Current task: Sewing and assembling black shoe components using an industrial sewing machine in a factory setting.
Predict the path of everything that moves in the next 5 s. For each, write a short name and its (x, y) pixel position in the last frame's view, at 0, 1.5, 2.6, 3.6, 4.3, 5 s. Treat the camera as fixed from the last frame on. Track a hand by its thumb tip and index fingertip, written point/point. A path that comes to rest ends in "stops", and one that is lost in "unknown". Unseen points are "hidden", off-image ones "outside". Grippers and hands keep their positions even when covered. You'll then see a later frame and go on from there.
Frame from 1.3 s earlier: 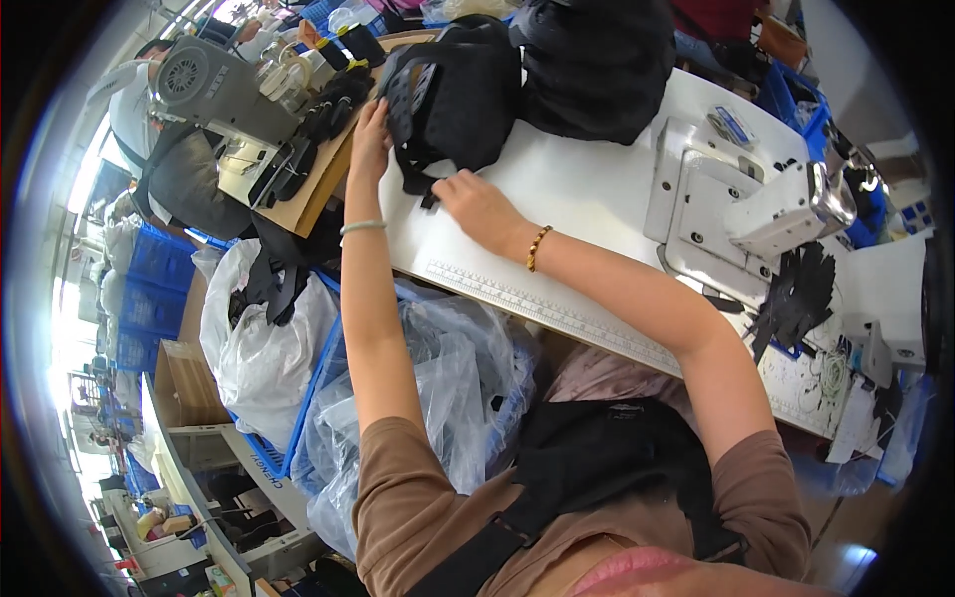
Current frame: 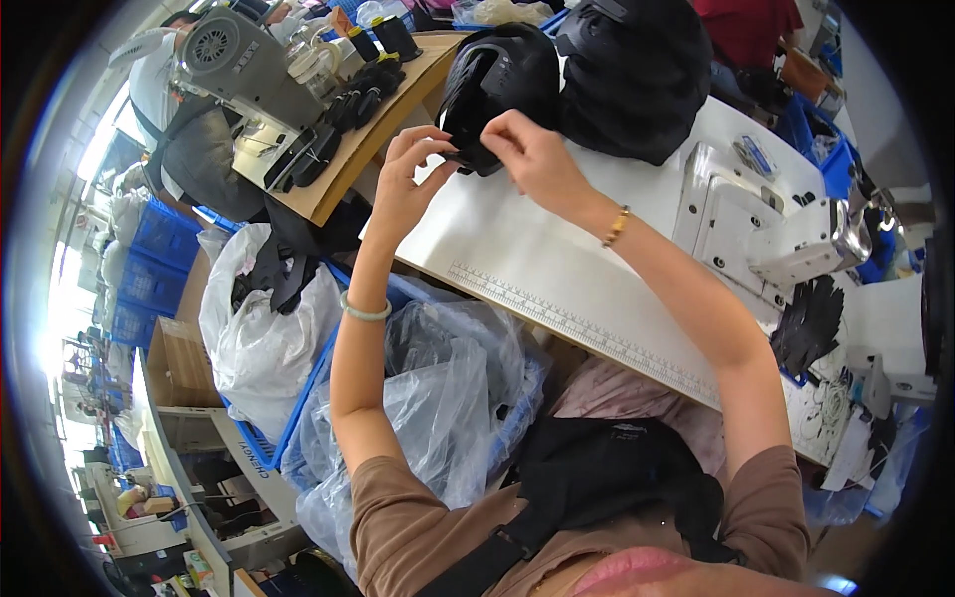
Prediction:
black shoe upper: (495, 93) (490, 118) (531, 113) stops
black shoe upper: hidden hidden (687, 29) (690, 15) outside (739, 233)
left hand: (457, 167)/(453, 149) (444, 191)/(456, 177) (657, 27)/outside outside outside (734, 168)/(730, 154)
right hand: (486, 136)/(486, 139) (522, 157)/(519, 164) (613, 283)/(611, 275) (706, 290)/(706, 272) (683, 32)/(666, 30) (784, 268)/(733, 277)

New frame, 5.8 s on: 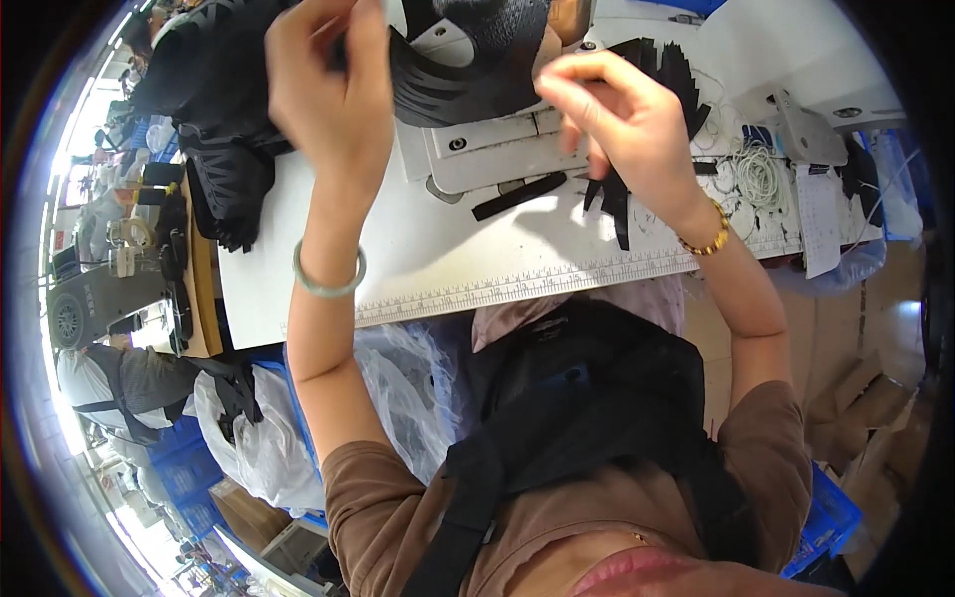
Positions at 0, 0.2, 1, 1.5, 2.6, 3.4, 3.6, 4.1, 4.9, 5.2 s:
black webbing strip: (519, 196) (524, 197) (513, 210) (531, 205) (582, 178) (584, 190) (593, 182) (570, 176) (562, 158) (427, 105)
left hand: (369, 4)/(358, 6) (484, 208)/(466, 189) (485, 233)/(487, 213) (499, 221)/(499, 214) (563, 201)/(568, 197) (538, 190)/(577, 156) (578, 196)/(589, 150) (552, 176)/(557, 153) (537, 161)/(538, 162) (414, 88)/(421, 90)
right hand: (554, 98)/(545, 92) (560, 187)/(555, 172) (574, 197)/(553, 194) (577, 181)/(563, 165) (608, 171)/(605, 162) (599, 194)/(592, 187) (601, 177)/(600, 164) (574, 167)/(583, 153) (591, 192)/(578, 142) (570, 103)/(592, 56)

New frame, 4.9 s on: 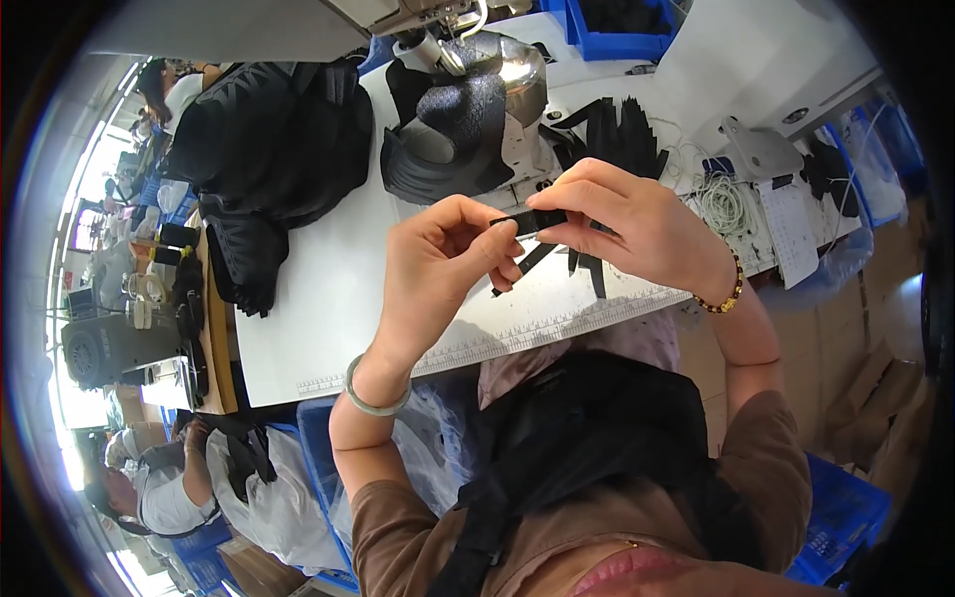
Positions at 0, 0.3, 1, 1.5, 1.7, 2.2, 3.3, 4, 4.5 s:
black shoe upper: (448, 137) (448, 137) (468, 157) (466, 158) (463, 158) (462, 158) (457, 163) (461, 172) (466, 174)
black webbing strip: (530, 222) (418, 189) (474, 108) (477, 115) (481, 112) (483, 114) (472, 102) (473, 103) (457, 108)
left hand: (509, 227)/(511, 228) (407, 177)/(413, 178) (450, 105)/(450, 119) (450, 107)/(450, 126) (454, 99)/(452, 120) (463, 101)/(458, 121) (441, 91)/(448, 90) stops
right hand: (558, 248)/(542, 207) (526, 178)/(545, 132) (515, 144)/(501, 102) (518, 143)/(499, 107) (516, 145)/(496, 106) (516, 147)/(497, 111) (514, 136)/(516, 96) (524, 138)/(547, 111) (542, 124)/(566, 110)

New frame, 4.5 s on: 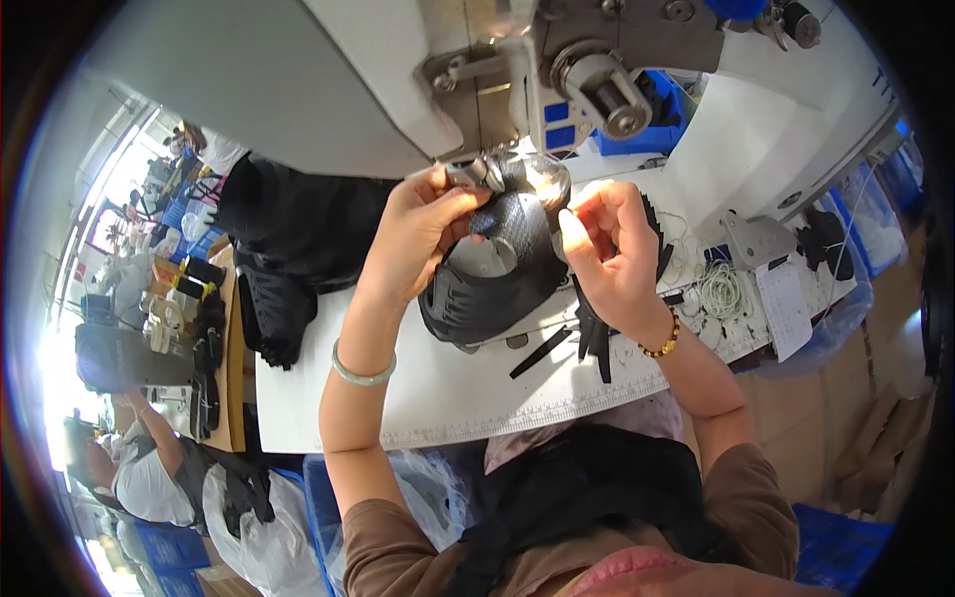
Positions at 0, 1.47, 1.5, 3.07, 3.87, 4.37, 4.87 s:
black shoe upper: (495, 269) (391, 358) (387, 361) (283, 319) stops
black webbing strip: (489, 204) (438, 373) (435, 377) hidden hidden hidden hidden
black shoe upper: (288, 209) (288, 209) (288, 209) (288, 209) (377, 360) (491, 220) (482, 245)
left hand: (475, 190)/(480, 187) (425, 370)/(433, 359) (424, 370)/(433, 360) (268, 215)/(240, 197) (342, 335)/(331, 312) (469, 167)/(477, 172) (505, 351)/(495, 336)
right hand: (562, 225)/(583, 214) (470, 389)/(432, 396) (464, 394)/(427, 399) (365, 402)/(356, 394) (451, 380)/(426, 359) (516, 236)/(516, 256) (558, 324)/(551, 314)

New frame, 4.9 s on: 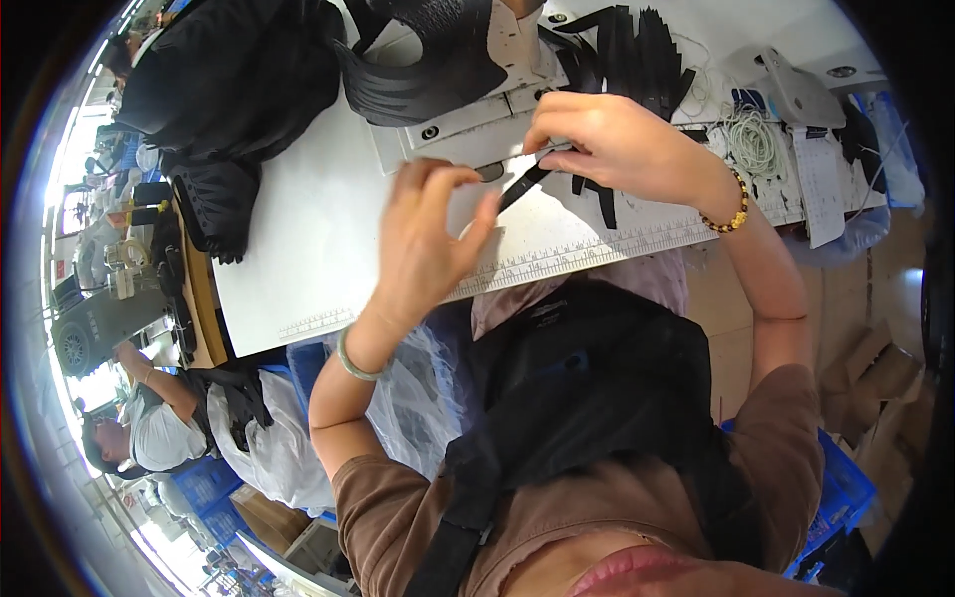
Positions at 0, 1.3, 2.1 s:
black webbing strip: (525, 182) (524, 180) (523, 143)
left hand: (477, 196)/(461, 178) (512, 178)/(504, 158) (489, 159)/(502, 158)
right hand: (548, 159)/(538, 146) (537, 160)/(545, 148) (539, 170)/(516, 122)

